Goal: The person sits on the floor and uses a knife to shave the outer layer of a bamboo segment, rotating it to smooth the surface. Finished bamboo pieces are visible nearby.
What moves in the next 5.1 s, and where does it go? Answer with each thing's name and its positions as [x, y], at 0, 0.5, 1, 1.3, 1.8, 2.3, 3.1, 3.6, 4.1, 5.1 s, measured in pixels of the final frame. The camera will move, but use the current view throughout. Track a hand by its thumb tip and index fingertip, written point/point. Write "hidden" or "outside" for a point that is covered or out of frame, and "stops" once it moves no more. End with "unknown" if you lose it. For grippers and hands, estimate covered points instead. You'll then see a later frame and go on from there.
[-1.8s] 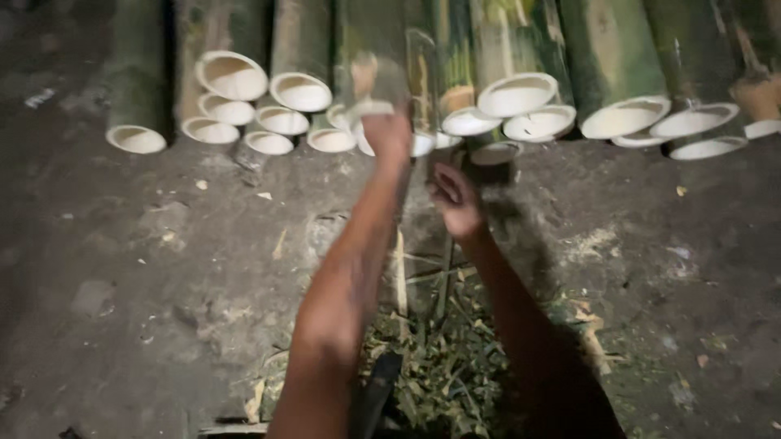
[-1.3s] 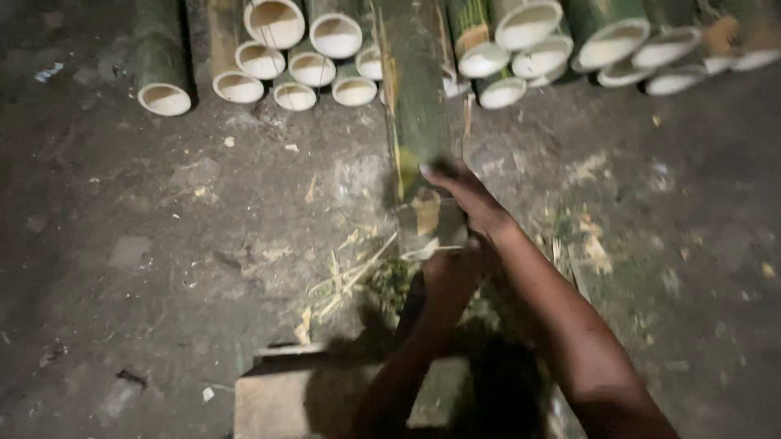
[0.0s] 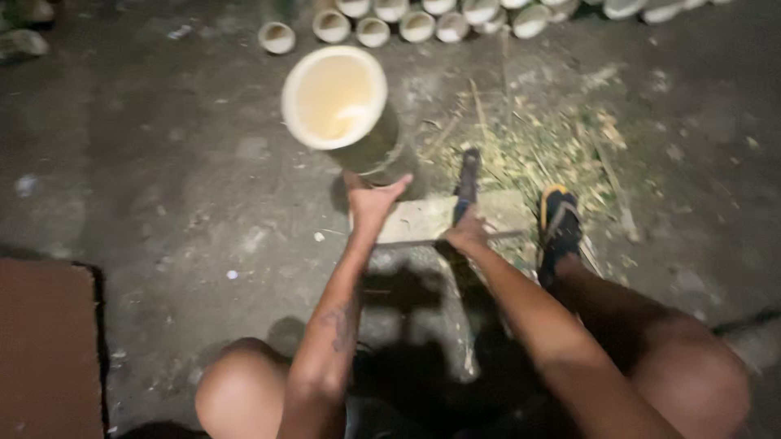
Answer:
green bamboo segment: [356, 128] [384, 107] [390, 162] [408, 194] [399, 194] [409, 171] [411, 185] [403, 178] [397, 182] [407, 179]
machete with blue handle: [466, 195] [467, 144] [448, 113] [437, 114] [419, 124] [401, 83] [394, 123] [384, 104] [396, 91] [410, 158]
left hand: [409, 178]/[359, 149] [418, 100]/[394, 86] [381, 186]/[344, 94] [396, 237]/[403, 146] [395, 239]/[373, 155] [410, 208]/[363, 128] [414, 218]/[370, 144] [410, 214]/[360, 146] [403, 215]/[356, 148] [407, 214]/[354, 151]
right hand: [442, 237]/[476, 209] [455, 205]/[452, 194] [462, 196]/[470, 170] [471, 210]/[486, 175] [466, 221]/[481, 192] [459, 212]/[472, 194] [450, 222]/[459, 208] [447, 220]/[456, 204] [451, 225]/[460, 214] [450, 245]/[458, 224]

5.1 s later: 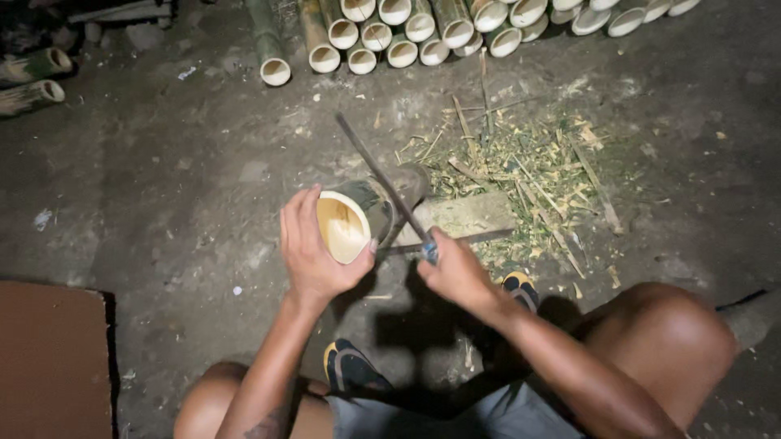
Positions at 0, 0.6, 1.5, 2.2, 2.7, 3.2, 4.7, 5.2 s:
green bamboo segment: [370, 210] [342, 196] [395, 218] [394, 214] [388, 209] [384, 202] [371, 208] [374, 207]
machete with blue handle: [386, 185] [392, 192] [410, 251] [380, 166] [389, 126] [385, 132] [360, 144] [400, 209]
left hand: [373, 241]/[319, 187] [340, 209]/[263, 179] [398, 245]/[342, 194] [399, 237]/[343, 185] [405, 232]/[345, 184] [399, 230]/[341, 183] [378, 231]/[316, 191] [374, 229]/[313, 189]
right hand: [423, 268]/[431, 247] [430, 256]/[438, 244] [426, 265]/[435, 236] [426, 257]/[432, 244] [428, 244]/[440, 235] [423, 247]/[435, 237] [412, 259]/[419, 247] [425, 259]/[434, 246]

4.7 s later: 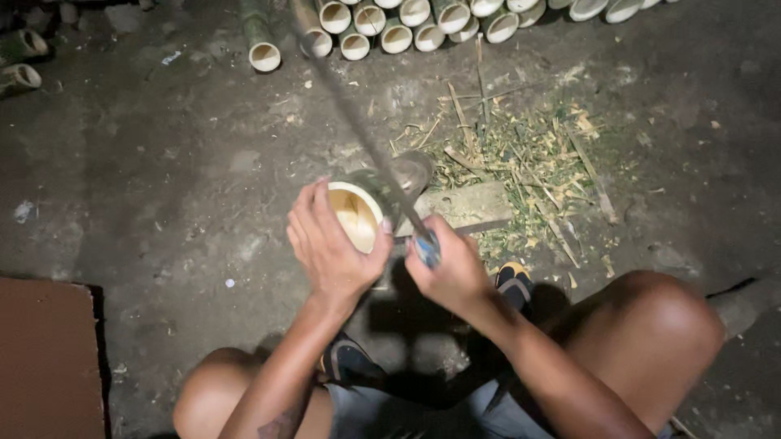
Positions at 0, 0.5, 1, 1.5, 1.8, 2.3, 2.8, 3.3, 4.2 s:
green bamboo segment: [376, 201] [380, 200] [392, 205] [393, 204] [390, 203] [402, 205] [412, 210] [418, 209] [404, 208]
machete with blue handle: [364, 137] [402, 203] [425, 234] [405, 238] [389, 178] [425, 202] [391, 224] [429, 243] [419, 180]
left hand: [383, 225]/[320, 184] [379, 223]/[318, 182] [390, 244]/[343, 187] [391, 243]/[331, 185] [390, 235]/[324, 184] [402, 251]/[344, 183] [405, 271]/[365, 208] [414, 268]/[373, 205] [413, 254]/[363, 198]
right hand: [416, 254]/[423, 242] [427, 253]/[436, 241] [429, 266]/[439, 248] [423, 259]/[430, 241] [423, 260]/[432, 241] [446, 264]/[455, 250] [437, 265]/[446, 237] [437, 263]/[445, 246] [439, 257]/[448, 237]

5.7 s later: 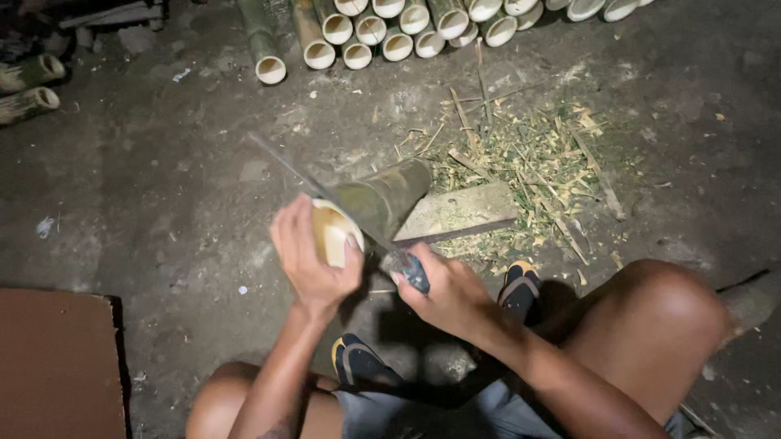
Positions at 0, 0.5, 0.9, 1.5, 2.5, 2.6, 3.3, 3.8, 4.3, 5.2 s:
green bamboo segment: [369, 205] [373, 204] [366, 205] [356, 203] [360, 195] [363, 197] [385, 205] [388, 206] [389, 210] [384, 198]
machete with blue handle: [339, 205] [389, 184] [379, 180] [369, 189] [406, 204] [429, 211] [403, 195] [414, 242] [414, 185] [417, 196]
left hand: [349, 237]/[306, 199] [352, 241]/[318, 205] [344, 231]/[311, 199] [327, 221]/[291, 190] [339, 210]/[291, 187] [349, 207]/[286, 177] [391, 240]/[334, 176] [389, 246]/[334, 193] [392, 242]/[338, 190] [354, 216]/[316, 188]
right hand: [405, 268]/[414, 250] [419, 253]/[429, 242] [407, 263]/[419, 257] [407, 257]/[417, 250] [418, 258]/[425, 248] [425, 250]/[434, 243] [428, 257]/[439, 245] [418, 253]/[426, 235] [433, 239]/[444, 236] [428, 251]/[437, 237]

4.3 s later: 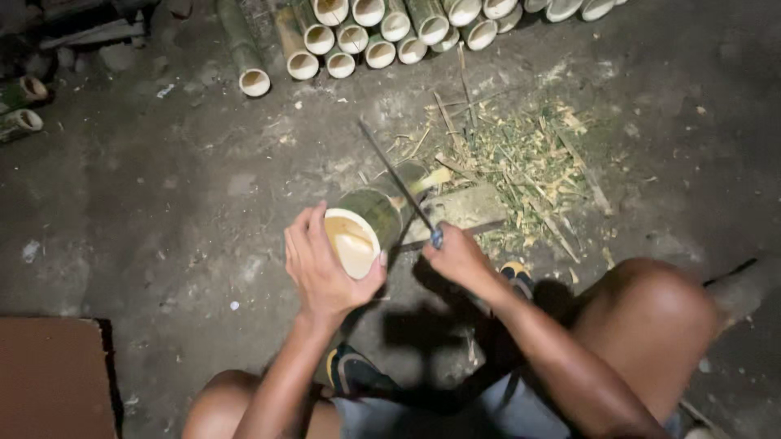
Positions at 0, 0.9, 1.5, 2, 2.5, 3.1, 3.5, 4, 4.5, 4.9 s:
green bamboo segment: [373, 215] [368, 202] [362, 199] [349, 169] [347, 194] [380, 212] [373, 208] [364, 206] [359, 206] [358, 211]
machete with blue handle: [400, 185] [404, 195] [399, 253] [421, 206] [410, 191] [405, 250] [406, 241] [404, 177] [378, 180] [399, 195]
left hand: [379, 246]/[319, 198] [339, 222]/[297, 197] [318, 214]/[283, 196] [336, 161]/[274, 133] [352, 215]/[270, 167] [363, 242]/[327, 201] [347, 246]/[318, 207] [335, 240]/[307, 200] [331, 233]/[299, 197] [329, 230]/[295, 198]
right hand: [423, 239]/[434, 234] [419, 250]/[427, 236] [403, 257]/[413, 246] [431, 257]/[445, 248] [434, 253]/[445, 240] [404, 254]/[412, 240] [404, 254]/[414, 241] [423, 240]/[435, 231] [412, 255]/[418, 252] [412, 248]/[418, 241]

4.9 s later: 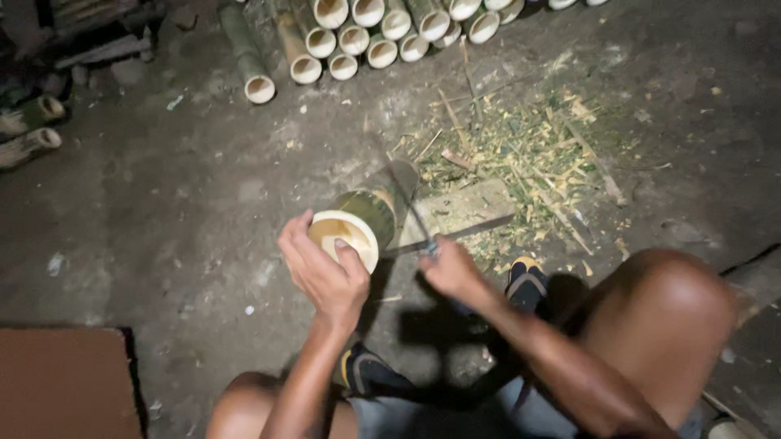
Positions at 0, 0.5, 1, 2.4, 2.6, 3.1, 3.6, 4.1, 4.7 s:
green bamboo segment: [365, 216] [354, 213] [355, 205] [345, 189] [353, 201] [371, 202] [367, 207] [360, 209] [354, 211]
machete with blue handle: [406, 201] [381, 216] [391, 239] [422, 208] [405, 188] [389, 164] [377, 174] [380, 183] [382, 171]
left hand: [337, 235]/[304, 204] [323, 228]/[285, 202] [321, 228]/[285, 205] [340, 220]/[280, 161] [347, 250]/[277, 171] [376, 246]/[311, 180] [369, 249]/[301, 192] [368, 246]/[293, 196] [368, 240]/[287, 199]
right hand: [420, 253]/[425, 246] [403, 258]/[409, 234] [405, 262]/[413, 238] [427, 266]/[436, 256] [423, 250]/[436, 239] [421, 247]/[428, 237] [412, 256]/[421, 252] [418, 261]/[427, 256] [414, 257]/[421, 247]

